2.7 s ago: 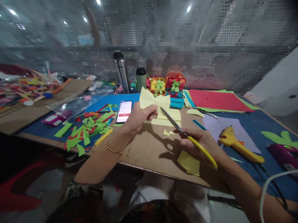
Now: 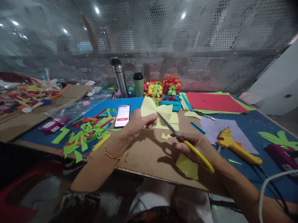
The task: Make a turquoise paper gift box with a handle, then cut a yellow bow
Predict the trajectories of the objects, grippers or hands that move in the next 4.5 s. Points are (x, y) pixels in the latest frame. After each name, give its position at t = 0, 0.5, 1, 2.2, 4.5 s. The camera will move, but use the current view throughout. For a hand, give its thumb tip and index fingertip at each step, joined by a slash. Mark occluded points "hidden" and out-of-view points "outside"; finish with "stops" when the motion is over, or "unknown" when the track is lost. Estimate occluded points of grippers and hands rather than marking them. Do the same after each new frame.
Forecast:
yellow-handled scissors: (183, 141) (183, 141) (184, 142) (189, 144) (188, 143)
yellow paper bow: (156, 110) (156, 110) (151, 109) hidden (148, 110)
left hand: (160, 116)/(156, 121) (159, 116)/(156, 121) (152, 113)/(150, 115) unknown
right hand: (171, 144)/(170, 142) (170, 144)/(168, 142) (173, 147)/(169, 145) (177, 151)/(172, 146) (177, 148)/(172, 147)

